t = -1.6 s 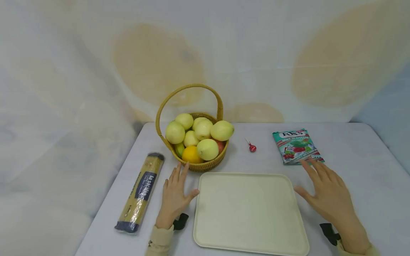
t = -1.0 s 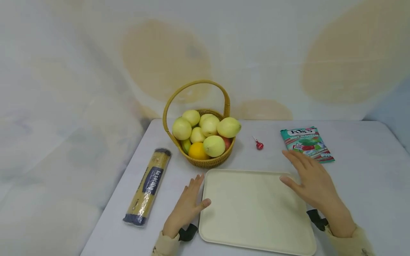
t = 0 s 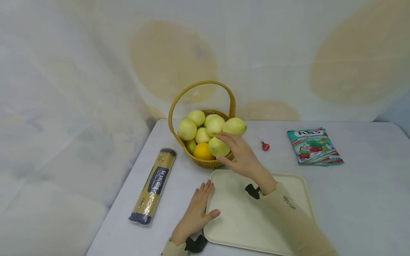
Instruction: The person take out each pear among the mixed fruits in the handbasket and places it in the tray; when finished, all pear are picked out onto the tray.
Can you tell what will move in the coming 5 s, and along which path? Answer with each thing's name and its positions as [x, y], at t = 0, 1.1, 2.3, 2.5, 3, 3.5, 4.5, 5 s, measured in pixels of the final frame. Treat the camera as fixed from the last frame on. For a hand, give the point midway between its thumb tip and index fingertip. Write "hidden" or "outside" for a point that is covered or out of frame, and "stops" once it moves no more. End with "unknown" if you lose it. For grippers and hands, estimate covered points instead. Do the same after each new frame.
yellow-green pear: [218, 146] [218, 146] [218, 148] [220, 150] [222, 159] [224, 169] [221, 178] [222, 178]
right hand: [218, 146] [212, 147] [214, 149] [216, 151] [220, 160] [222, 170] [217, 175] [219, 173]

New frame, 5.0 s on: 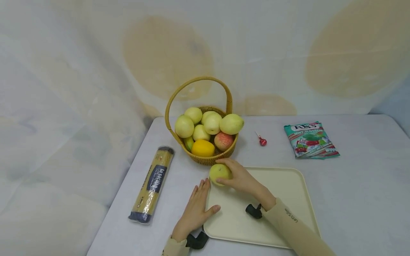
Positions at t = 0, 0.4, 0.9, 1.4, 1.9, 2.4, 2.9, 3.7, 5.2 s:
right hand: [217, 170] [226, 161] [237, 147] [243, 136] [242, 131] [238, 126] [236, 122] [230, 121] [231, 124]

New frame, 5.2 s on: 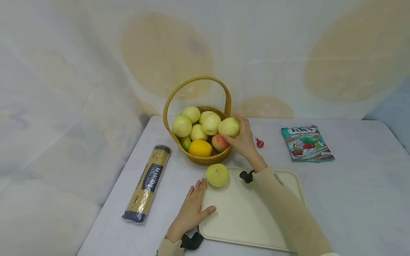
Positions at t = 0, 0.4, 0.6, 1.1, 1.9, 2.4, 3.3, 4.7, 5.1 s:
yellow-green pear: [229, 127] [230, 130] [230, 132] [235, 134] [240, 139] [242, 144] [241, 153] [244, 169] [239, 173]
right hand: [229, 125] [229, 128] [229, 130] [233, 132] [240, 137] [241, 142] [240, 152] [241, 168] [237, 171]

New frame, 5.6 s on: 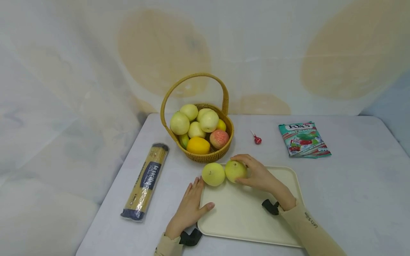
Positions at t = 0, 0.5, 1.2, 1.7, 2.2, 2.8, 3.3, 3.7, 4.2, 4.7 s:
right hand: [234, 170] [236, 170] [235, 160] [232, 147] [228, 135] [225, 126] [224, 126] [224, 125] [223, 122] [223, 120]

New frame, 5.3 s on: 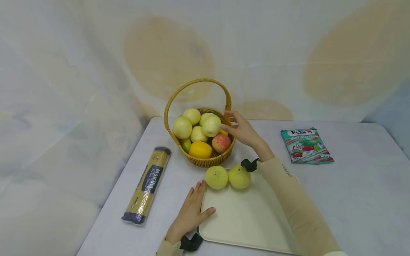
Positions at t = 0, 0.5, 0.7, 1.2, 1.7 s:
right hand: [223, 119] [221, 119] [219, 118] [215, 116] [214, 115]

